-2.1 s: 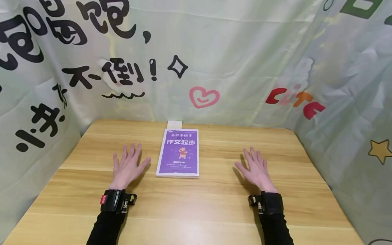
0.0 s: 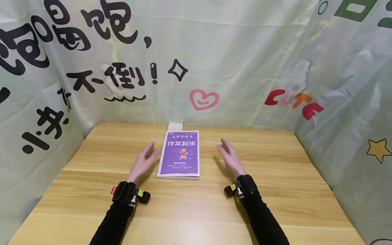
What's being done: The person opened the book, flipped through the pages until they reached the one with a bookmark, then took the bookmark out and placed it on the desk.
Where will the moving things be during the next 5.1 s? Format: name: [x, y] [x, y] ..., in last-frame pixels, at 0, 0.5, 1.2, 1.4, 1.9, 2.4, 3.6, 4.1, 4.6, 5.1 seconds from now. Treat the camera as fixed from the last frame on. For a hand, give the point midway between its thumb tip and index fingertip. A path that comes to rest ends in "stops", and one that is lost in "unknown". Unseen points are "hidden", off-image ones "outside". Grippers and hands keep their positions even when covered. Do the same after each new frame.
purple paperback book: [180, 154] [180, 154] [180, 154] [181, 154] [183, 155] [189, 158] [205, 168] [209, 173] [212, 177] [212, 177]
left hand: [158, 147] [166, 143] [169, 144] [169, 146] [172, 149] [178, 152] [194, 163] [197, 168] [200, 171] [200, 171]
right hand: [223, 142] [207, 140] [200, 141] [200, 142] [202, 145] [208, 148] [225, 157] [230, 162] [233, 165] [233, 166]

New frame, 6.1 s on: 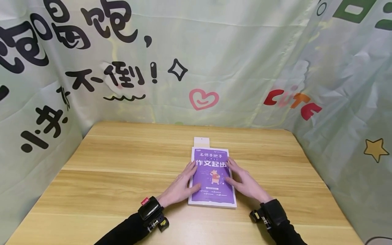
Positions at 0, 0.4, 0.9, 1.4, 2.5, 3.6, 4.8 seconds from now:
left hand: [201, 176] [205, 186] [208, 196] [209, 195] [209, 197] [215, 197] [211, 187]
right hand: [229, 171] [228, 176] [226, 189] [221, 198] [229, 202] [229, 179] [210, 170]

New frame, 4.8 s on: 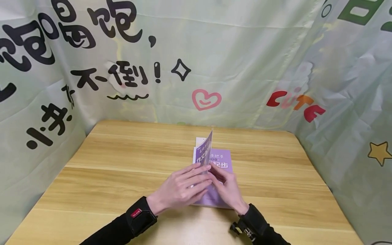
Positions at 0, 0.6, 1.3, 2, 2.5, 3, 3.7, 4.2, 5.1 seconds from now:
purple paperback book: [212, 177] [209, 176] [201, 175] [197, 175] stops
left hand: [213, 187] [198, 176] [178, 172] [185, 177] [194, 182] [198, 190] [200, 196] stops
right hand: [212, 171] [201, 168] [197, 171] [209, 175] [216, 179] [217, 189] [216, 199] [215, 200] [220, 203]

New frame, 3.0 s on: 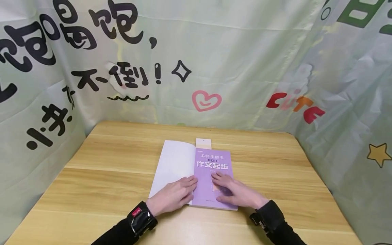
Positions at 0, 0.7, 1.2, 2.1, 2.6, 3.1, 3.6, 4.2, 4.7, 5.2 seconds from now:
left hand: [198, 191] [200, 197] stops
right hand: [217, 190] [216, 200] [215, 201] [220, 204] [225, 205] [226, 202] [226, 196] [228, 186] [230, 174] [226, 167]

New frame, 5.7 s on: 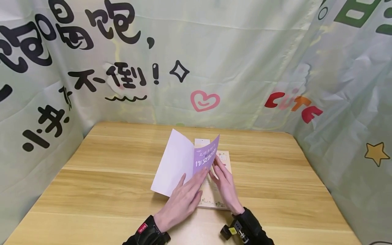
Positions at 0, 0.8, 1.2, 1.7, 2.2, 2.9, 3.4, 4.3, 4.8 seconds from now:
left hand: [207, 183] [191, 169] [184, 164] [182, 169] [186, 174] [189, 178] [191, 182] [199, 193] [201, 197]
right hand: [219, 161] [207, 162] [203, 163] [197, 168] [194, 170] [195, 173] [203, 181] [210, 197] [210, 198]

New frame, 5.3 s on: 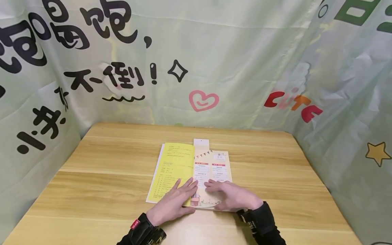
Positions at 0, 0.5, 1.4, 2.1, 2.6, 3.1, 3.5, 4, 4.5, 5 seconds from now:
left hand: [199, 199] [200, 199] [202, 199] [202, 196] [203, 194] [202, 191] [201, 183] [190, 172] [182, 168] [175, 165]
right hand: [213, 201] [221, 197] [225, 182] [222, 172] [218, 168] [212, 167] [207, 168] [201, 171] [196, 177] [194, 181]

